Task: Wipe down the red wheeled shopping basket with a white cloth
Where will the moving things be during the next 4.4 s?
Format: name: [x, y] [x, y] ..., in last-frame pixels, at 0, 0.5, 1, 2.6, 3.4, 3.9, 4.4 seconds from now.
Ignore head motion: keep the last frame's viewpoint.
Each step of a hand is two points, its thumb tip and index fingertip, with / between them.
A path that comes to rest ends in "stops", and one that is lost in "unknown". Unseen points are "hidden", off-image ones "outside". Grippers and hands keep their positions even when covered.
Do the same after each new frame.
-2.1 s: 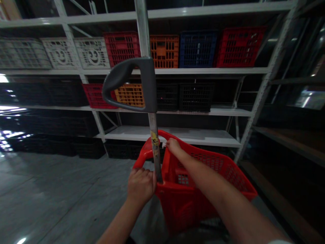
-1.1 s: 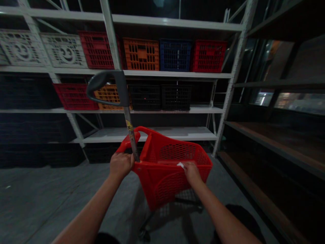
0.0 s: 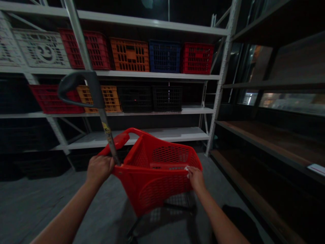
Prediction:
white cloth: [187, 169] [168, 171] [153, 173] hidden [177, 242] [160, 209] [171, 204]
right hand: [192, 171]/[187, 167] [171, 174]/[166, 170] [156, 174]/[150, 170] [174, 154]/[176, 156] [168, 148]/[169, 149] [161, 215]/[161, 197] [182, 192]/[182, 193]

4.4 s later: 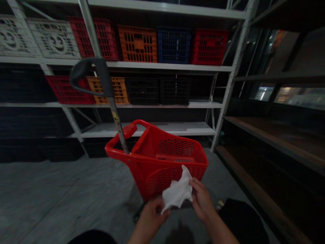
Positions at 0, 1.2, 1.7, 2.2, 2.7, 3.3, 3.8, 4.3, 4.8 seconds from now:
white cloth: [178, 191] [159, 201] [145, 149] [140, 159] [146, 161] [146, 160] [136, 155] [142, 155] [147, 155]
left hand: [170, 210]/[164, 214] [154, 197]/[163, 204] [129, 145]/[123, 144] [128, 146]/[124, 148] [128, 146]/[124, 148] [128, 146]/[124, 148] [128, 146]/[123, 148] [129, 145]/[125, 147] [131, 145]/[126, 147]
right hand: [189, 181]/[188, 183] [160, 211]/[156, 193] [147, 153]/[141, 149] [144, 160]/[139, 157] [151, 160]/[147, 160] [148, 163]/[145, 163] [142, 157]/[136, 156] unknown

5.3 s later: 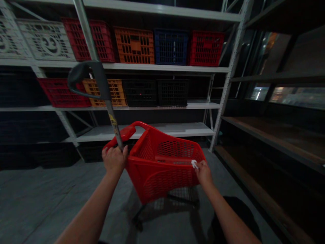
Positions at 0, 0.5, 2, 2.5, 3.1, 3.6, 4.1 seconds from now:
red wheeled shopping basket: [160, 165] [158, 164] [151, 164] [148, 167] [147, 169] [144, 168] [148, 170]
white cloth: [194, 164] [175, 165] [187, 176] [184, 182] [184, 175] [187, 166] [187, 176]
left hand: [127, 147]/[121, 149] [170, 163]/[169, 161] [156, 165]/[154, 166] [149, 169]/[148, 171] [163, 174]/[161, 175] [179, 192]/[173, 196] [179, 199]/[172, 204]
right hand: [196, 168]/[191, 164] [179, 170]/[173, 166] [191, 176]/[185, 174] [187, 182]/[181, 179] [186, 176]/[181, 175] [187, 169]/[183, 169] [191, 181]/[186, 181]

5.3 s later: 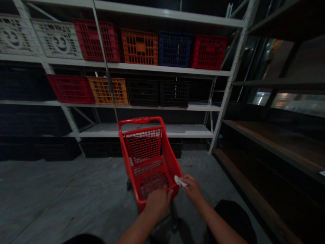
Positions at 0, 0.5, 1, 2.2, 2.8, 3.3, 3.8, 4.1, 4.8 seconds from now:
red wheeled shopping basket: [150, 166] [150, 166] [150, 165] [150, 165] [150, 163] [148, 166] [151, 168] [154, 166] [157, 163]
white cloth: [179, 181] [176, 175] [173, 160] [166, 165] [168, 161] [166, 165] [158, 174] [168, 161] [190, 142]
left hand: [170, 190]/[166, 191] [167, 189]/[163, 192] [162, 190]/[158, 194] [150, 194]/[144, 197] [169, 182]/[163, 185] [162, 192]/[158, 197] [149, 198]/[144, 201] [149, 190]/[144, 190] [148, 177]/[145, 176]
right hand: [184, 185]/[178, 183] [180, 177]/[177, 178] [177, 163]/[172, 162] [169, 168]/[164, 167] [172, 163]/[167, 161] [169, 168]/[164, 167] [164, 177]/[158, 174] [171, 166]/[166, 161] [190, 147]/[189, 143]

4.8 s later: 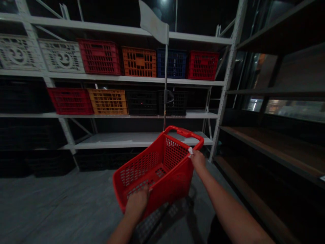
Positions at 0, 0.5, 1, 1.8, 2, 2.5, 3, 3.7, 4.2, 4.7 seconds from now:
red wheeled shopping basket: [158, 175] [157, 176] [154, 179] [149, 176] [147, 176] [147, 176] [146, 176] [142, 178] [136, 180] [137, 181]
white cloth: [191, 151] [194, 146] [201, 149] [188, 165] [194, 161] [190, 163] [197, 162] [196, 153] [182, 156] [186, 159]
left hand: [149, 190]/[146, 189] [146, 191]/[143, 191] [133, 195]/[131, 195] [171, 168]/[166, 172] [169, 168]/[163, 172] [168, 168]/[162, 173] [164, 169]/[159, 174] [160, 170]/[155, 175] [175, 177]/[164, 169] [175, 177]/[163, 169]
right hand: [192, 156]/[190, 152] [195, 149]/[193, 146] [202, 153]/[199, 147] [191, 167]/[191, 161] [193, 167]/[192, 161] [191, 168]/[190, 162] [197, 166]/[197, 160] [199, 156]/[195, 152] [183, 150]/[183, 153] unknown

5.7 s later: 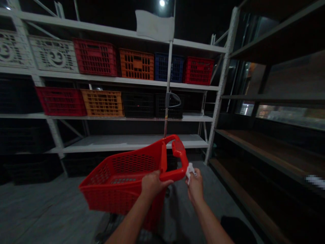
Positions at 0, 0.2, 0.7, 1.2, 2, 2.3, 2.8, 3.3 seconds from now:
red wheeled shopping basket: [134, 184] [133, 186] [133, 186] [131, 184] [132, 182] [135, 182] [138, 180] [146, 177]
white cloth: [190, 171] [190, 161] [177, 157] [176, 157] [174, 157] [175, 149] [176, 159] [176, 168]
left hand: [171, 179]/[160, 172] [172, 181]/[160, 173] [171, 186]/[160, 176] [170, 184]/[160, 180] [156, 188]/[151, 175] [175, 179]/[167, 175] [162, 183]/[157, 176] [155, 186]/[155, 175]
right hand: [189, 168]/[190, 169] [190, 160]/[189, 161] [180, 156]/[177, 156] unknown

